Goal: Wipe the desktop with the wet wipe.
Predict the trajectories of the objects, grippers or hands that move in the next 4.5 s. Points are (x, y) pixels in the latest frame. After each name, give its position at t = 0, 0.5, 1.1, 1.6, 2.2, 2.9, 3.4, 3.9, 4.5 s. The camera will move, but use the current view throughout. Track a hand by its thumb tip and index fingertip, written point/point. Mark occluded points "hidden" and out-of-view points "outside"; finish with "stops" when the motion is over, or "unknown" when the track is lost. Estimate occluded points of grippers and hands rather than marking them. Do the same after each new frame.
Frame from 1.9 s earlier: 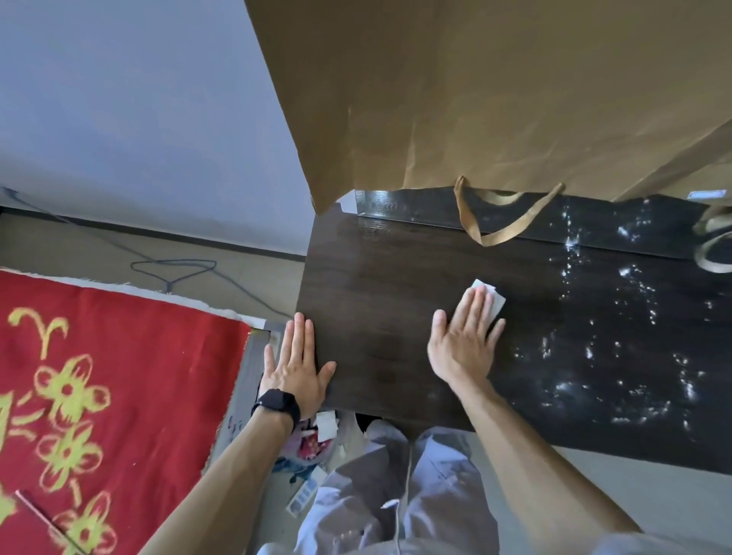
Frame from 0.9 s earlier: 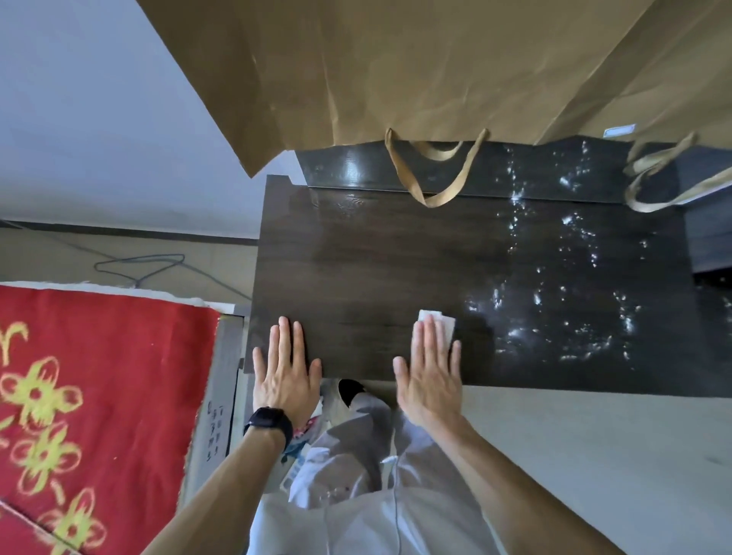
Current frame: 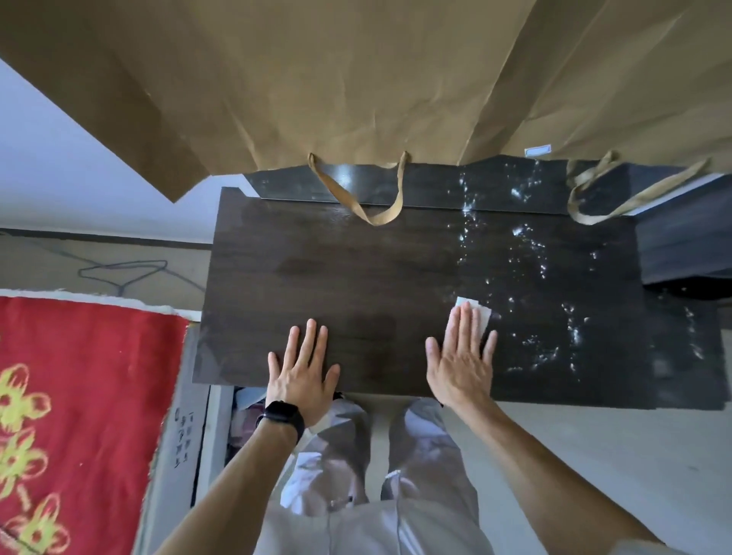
white wet wipe: (474, 312) (449, 300) (420, 331) (496, 340) (554, 335) (438, 279) (414, 246) (430, 223) (438, 220)
left hand: (335, 363)/(321, 326) (346, 357)/(322, 325) (362, 363)/(346, 327) (442, 368)/(425, 335) (445, 363)/(424, 332) (418, 342)/(403, 320) (379, 315)/(364, 283) (389, 322)/(374, 289) (393, 324)/(374, 291)
right hand: (436, 337)/(462, 309) (419, 331)/(442, 299) (397, 368)/(409, 333) (490, 380)/(491, 341) (536, 378)/(545, 338) (424, 321)/(428, 285) (391, 282)/(405, 247) (402, 256)/(420, 221) (415, 254)/(427, 221)

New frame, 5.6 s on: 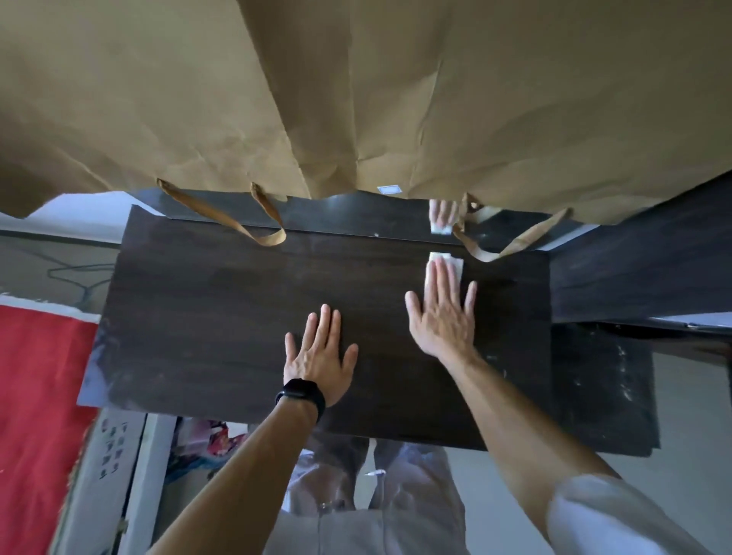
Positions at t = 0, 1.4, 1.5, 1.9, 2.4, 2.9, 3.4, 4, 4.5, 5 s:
white wet wipe: (446, 266) (498, 292) (436, 293) (544, 387) (557, 389) (547, 386) (314, 364) (87, 362) (334, 355) (501, 394)
left hand: (353, 340)/(334, 308) (359, 341)/(336, 309) (355, 342)/(336, 310) (351, 343)/(336, 310) (349, 346)/(336, 311) (350, 399)/(339, 360) (227, 416)/(219, 381) (78, 429)/(68, 394) (177, 407)/(179, 368) (272, 409)/(269, 369)
right hand: (414, 292)/(439, 263) (456, 306)/(486, 288) (404, 320)/(427, 291) (490, 380)/(533, 377) (508, 388)/(548, 381) (499, 398)/(537, 380) (303, 412)/(309, 369) (91, 405)/(84, 368) (298, 366)/(334, 350) (460, 401)/(497, 387)

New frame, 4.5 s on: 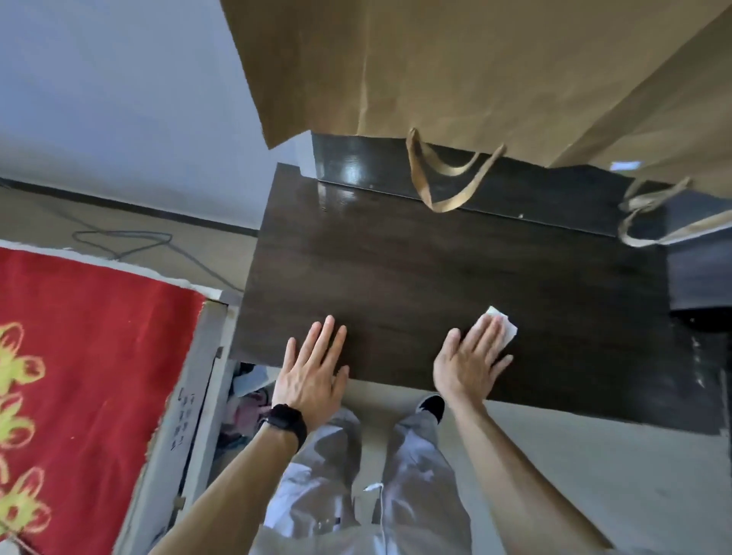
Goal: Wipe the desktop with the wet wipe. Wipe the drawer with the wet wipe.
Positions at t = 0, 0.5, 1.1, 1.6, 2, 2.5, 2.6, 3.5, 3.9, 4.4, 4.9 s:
white wet wipe: (499, 324) (644, 368) (561, 289) (627, 322) (674, 290) (679, 390) (676, 398) (634, 355) (614, 380) (615, 391) (654, 396)
left hand: (342, 366)/(337, 328) (437, 372)/(426, 335) (450, 365)/(433, 331) (556, 361)/(545, 324) (572, 354)/(547, 321) (651, 379)/(627, 347) (646, 378)/(627, 346) (659, 359)/(645, 329) stops
right hand: (459, 333)/(492, 319) (604, 374)/(634, 363) (539, 318)/(552, 287) (592, 343)/(615, 320) (631, 304)/(663, 296) (679, 417)/(673, 390) (679, 425)/(666, 398) (629, 386)/(635, 362) (612, 415)/(615, 388) (606, 425)/(621, 398) (642, 427)/(654, 403)

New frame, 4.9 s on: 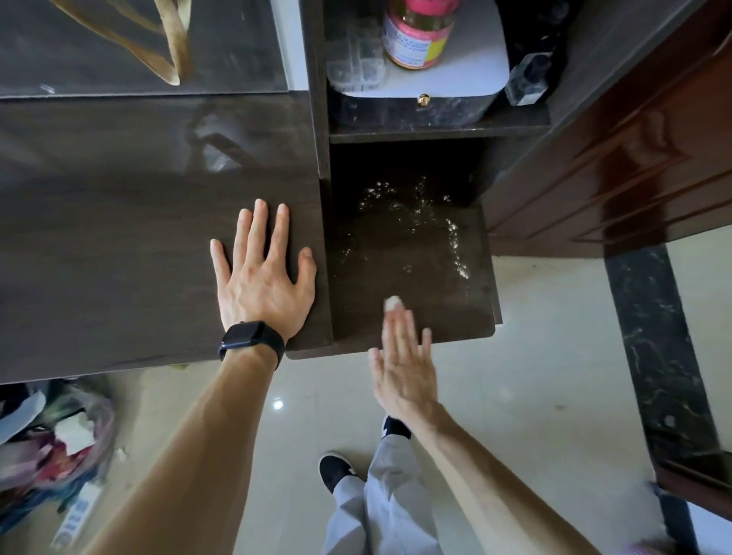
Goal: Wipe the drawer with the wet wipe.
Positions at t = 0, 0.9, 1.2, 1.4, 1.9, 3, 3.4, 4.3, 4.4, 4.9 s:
white wet wipe: (393, 304) (397, 224) (331, 246) (418, 230) (428, 243) (460, 270) (363, 206) (439, 261) (373, 250) (478, 291)
left hand: (300, 248)/(276, 207) (300, 250)/(276, 207) (299, 250)/(275, 206) (301, 249)/(277, 205) (304, 250)/(277, 207) (309, 234)/(278, 193) stops
right hand: (379, 348)/(397, 313) (379, 262)/(402, 232) (338, 291)/(340, 250) (400, 272)/(424, 238) (407, 285)/(432, 252) (406, 290)/(457, 280) (353, 250)/(369, 214) (397, 293)/(442, 272) (346, 294)/(376, 259) (433, 319)/(473, 303)

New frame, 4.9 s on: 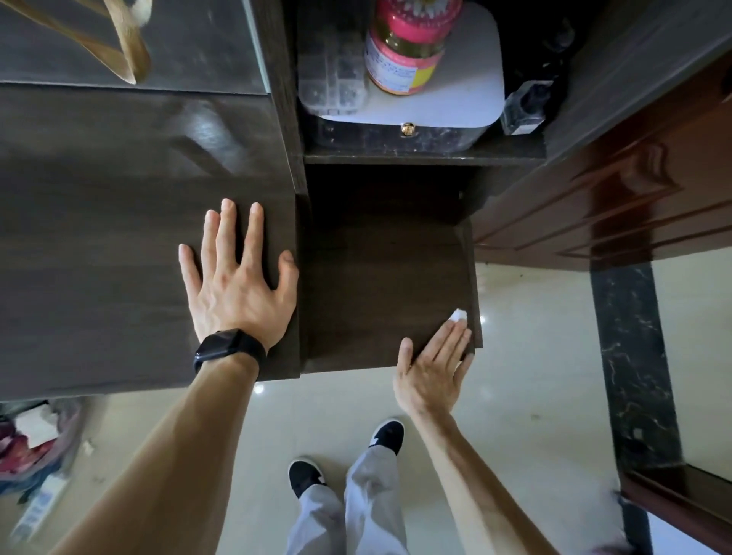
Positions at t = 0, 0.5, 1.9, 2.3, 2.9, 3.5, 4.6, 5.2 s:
white wet wipe: (459, 316) (426, 251) hidden (312, 243) (311, 305) (318, 303) (321, 360) (288, 396)
right hand: (411, 343)/(453, 328) (398, 293)/(428, 259) (313, 254)/(307, 229) (324, 270)/(307, 242) (301, 365)/(318, 317) (319, 354)/(326, 314) (298, 373)/(304, 367) (298, 410)/(304, 390)

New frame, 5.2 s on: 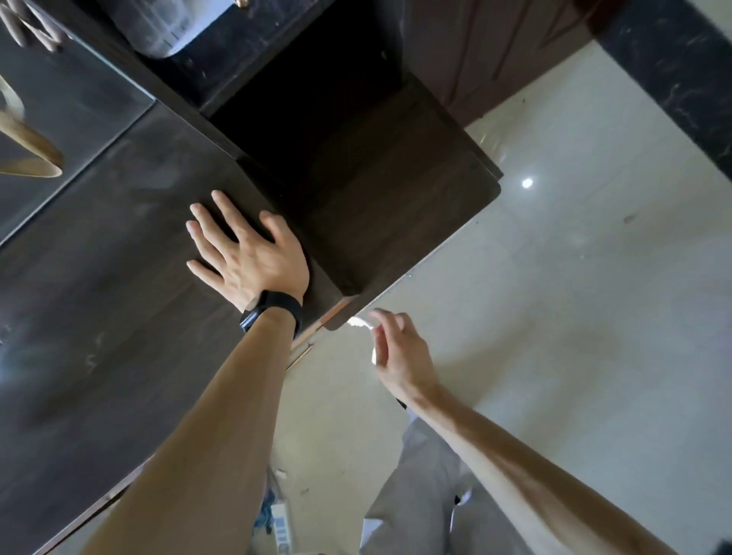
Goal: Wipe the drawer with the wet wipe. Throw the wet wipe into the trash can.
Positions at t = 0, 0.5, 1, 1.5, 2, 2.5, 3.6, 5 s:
white wet wipe: (361, 325) (342, 251) (427, 162) (467, 239) (462, 230) (441, 179) (515, 316) hidden
right hand: (376, 330)/(371, 313) (370, 280)/(340, 257) (416, 199)/(417, 171) (481, 212)/(486, 196) (476, 205)/(470, 211) (456, 214)/(440, 174) (533, 309)/(536, 308) unknown

